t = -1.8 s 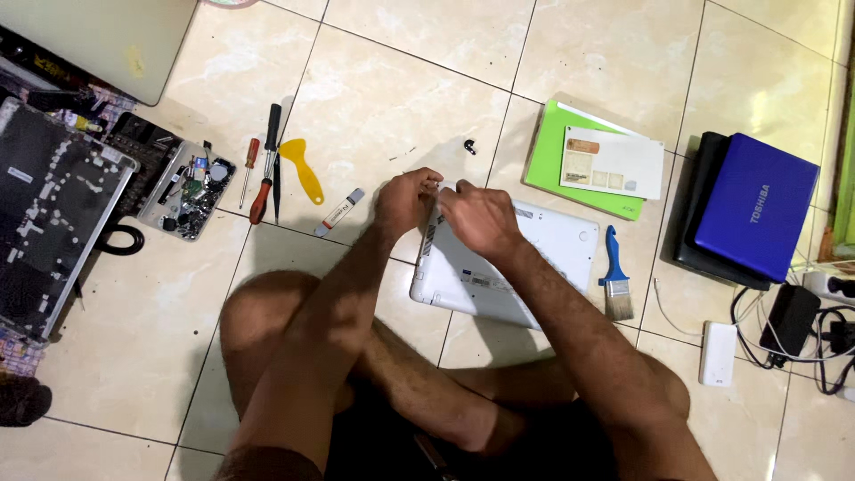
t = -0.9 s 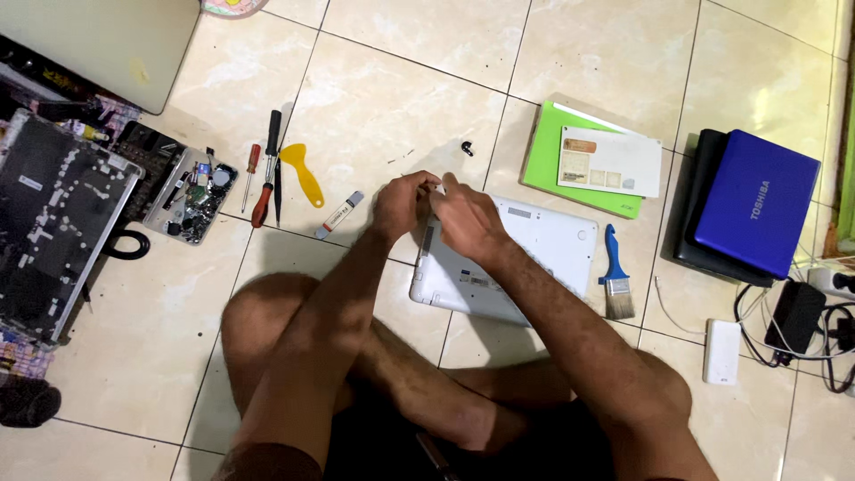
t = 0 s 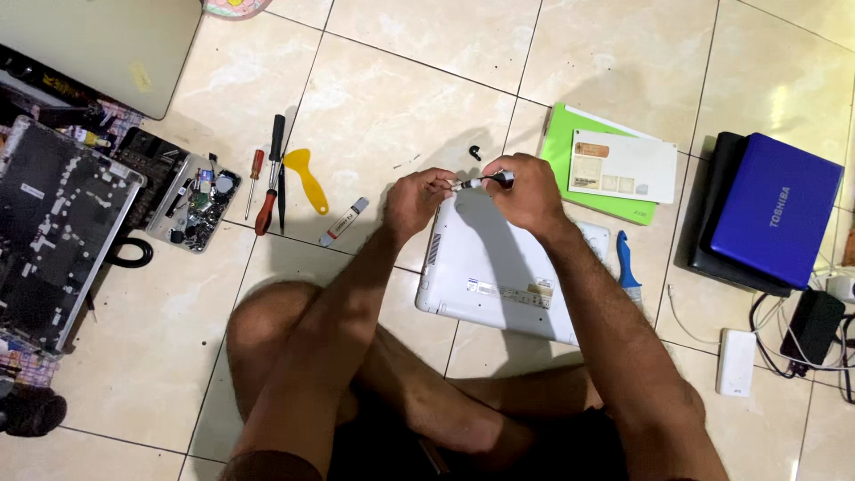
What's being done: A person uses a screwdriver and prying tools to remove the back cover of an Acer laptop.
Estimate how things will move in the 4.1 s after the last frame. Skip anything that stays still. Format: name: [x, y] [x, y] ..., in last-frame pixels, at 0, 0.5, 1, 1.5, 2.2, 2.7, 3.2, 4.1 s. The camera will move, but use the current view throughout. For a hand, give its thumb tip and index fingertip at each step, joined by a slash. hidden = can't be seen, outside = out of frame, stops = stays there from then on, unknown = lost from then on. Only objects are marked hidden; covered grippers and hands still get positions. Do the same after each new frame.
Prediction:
black and silver screwdriver: [486, 180] [489, 182] [481, 183] [475, 181] [467, 177] stops
left hand: [448, 194]/[456, 179] [449, 194]/[455, 179] [450, 196]/[456, 183] [436, 191]/[456, 170] [433, 194]/[455, 175] [394, 170]/[401, 155] [393, 174]/[394, 171] [421, 162]/[414, 165]
right hand: [491, 182]/[484, 174] [492, 184]/[488, 176] [488, 184]/[482, 179] [484, 180]/[476, 177] [471, 187]/[469, 186] [459, 183]/[451, 166] [461, 181]/[456, 173] [465, 184]/[456, 172]

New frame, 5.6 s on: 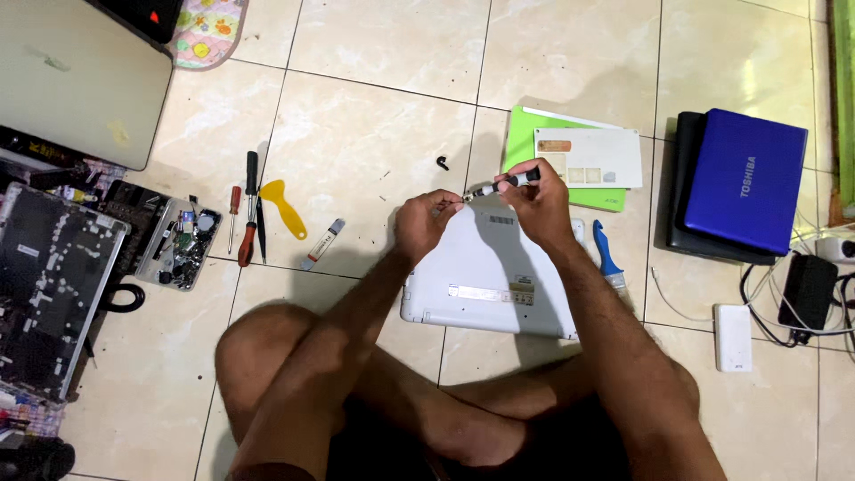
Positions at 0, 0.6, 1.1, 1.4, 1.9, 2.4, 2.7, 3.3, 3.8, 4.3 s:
black and silver screwdriver: [502, 184] [532, 195] [529, 196] [516, 191] [504, 199] [494, 196] [488, 192] [497, 200] stops
left hand: [459, 207]/[458, 202] [482, 209]/[482, 207] [487, 214]/[488, 211] [478, 214]/[486, 208] [475, 216]/[481, 213] [426, 196]/[428, 190] [392, 209]/[376, 195] [401, 192]/[399, 193] [470, 207]/[468, 208] [466, 209]/[469, 213]
right hand: [502, 185]/[511, 174] [530, 197]/[539, 186] [523, 202]/[534, 188] [512, 196]/[516, 184] [503, 203]/[501, 193] [492, 209]/[484, 185] [488, 207]/[484, 189] [497, 205]/[493, 199] [503, 205]/[494, 186] [498, 207]/[483, 174]

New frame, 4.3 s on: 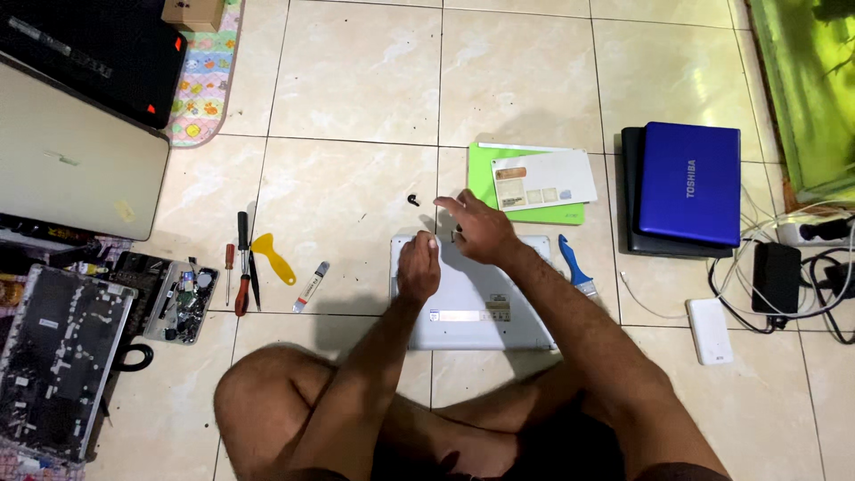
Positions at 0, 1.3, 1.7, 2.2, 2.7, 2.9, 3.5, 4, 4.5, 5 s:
black and silver screwdriver: [458, 228] [450, 230] [448, 233] [462, 232] [517, 234] [519, 236] [508, 228] [500, 230] [495, 235] [493, 238]
left hand: [429, 240]/[434, 243] [443, 241]/[437, 242] [444, 243]/[437, 243] [444, 243]/[445, 239] [480, 246]/[479, 243] [483, 248]/[482, 243] [487, 249]/[488, 239] [485, 250]/[484, 242] stops
right hand: [456, 235]/[438, 208] [451, 230]/[450, 224] [444, 244]/[443, 211] [467, 232]/[463, 229] [520, 236]/[515, 228] [522, 239]/[519, 234] [510, 230]/[510, 228] [504, 233]/[504, 231] [503, 234]/[500, 229] [499, 233]/[488, 224]

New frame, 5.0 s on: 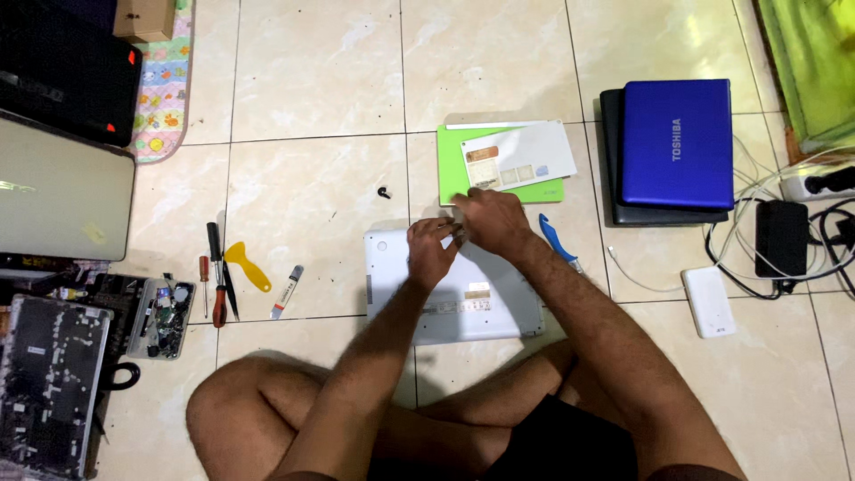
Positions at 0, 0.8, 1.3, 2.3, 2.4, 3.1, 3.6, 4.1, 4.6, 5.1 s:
left hand: [461, 237]/[459, 229] [345, 215]/[340, 208] [336, 210]/[334, 211] [451, 234]/[447, 230] stops
right hand: [469, 217]/[457, 209] [476, 216]/[460, 190] [474, 214]/[461, 191] [465, 212]/[458, 194] [462, 218]/[453, 194] [462, 218]/[453, 201] [465, 218]/[453, 195] [466, 218]/[448, 185] [468, 219]/[450, 193] [472, 213]/[471, 207]

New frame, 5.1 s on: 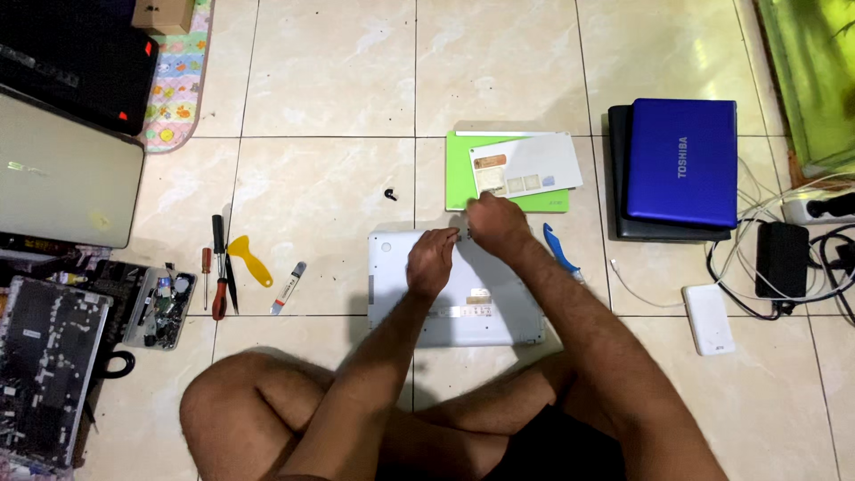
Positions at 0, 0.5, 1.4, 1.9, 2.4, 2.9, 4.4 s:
black and silver screwdriver: [472, 224] [470, 227] [485, 226] [510, 241] [548, 226] [553, 214] [541, 220]
left hand: [456, 236]/[458, 230] [455, 237]/[455, 230] [457, 238]/[459, 234] [471, 245]/[473, 242] [510, 238]/[509, 234] [520, 239]/[524, 231] [518, 239]/[525, 230]
right hand: [480, 220]/[479, 214] [480, 223]/[475, 218] [489, 230]/[487, 222] [511, 243]/[513, 234] [547, 232]/[559, 199] [551, 214]/[556, 196] [546, 219]/[543, 212]

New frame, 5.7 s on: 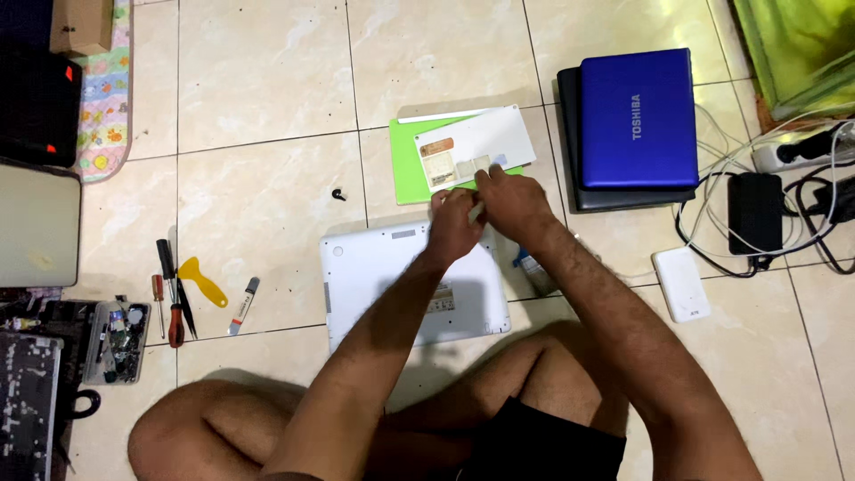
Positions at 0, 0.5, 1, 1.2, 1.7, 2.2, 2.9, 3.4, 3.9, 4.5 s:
left hand: [485, 213]/[485, 209] [488, 216]/[484, 207] [455, 241]/[449, 216] [426, 264]/[414, 233] [414, 275]/[402, 242] [413, 276]/[400, 244] [411, 272]/[402, 244] stops
right hand: [495, 202]/[489, 186] [488, 210]/[485, 188] [495, 205]/[488, 194] [486, 201]/[486, 190] [483, 197]/[487, 178] [497, 201]/[498, 181] [496, 200]/[492, 181] [505, 200]/[505, 198] [495, 205]/[500, 203] [489, 205]/[498, 192]

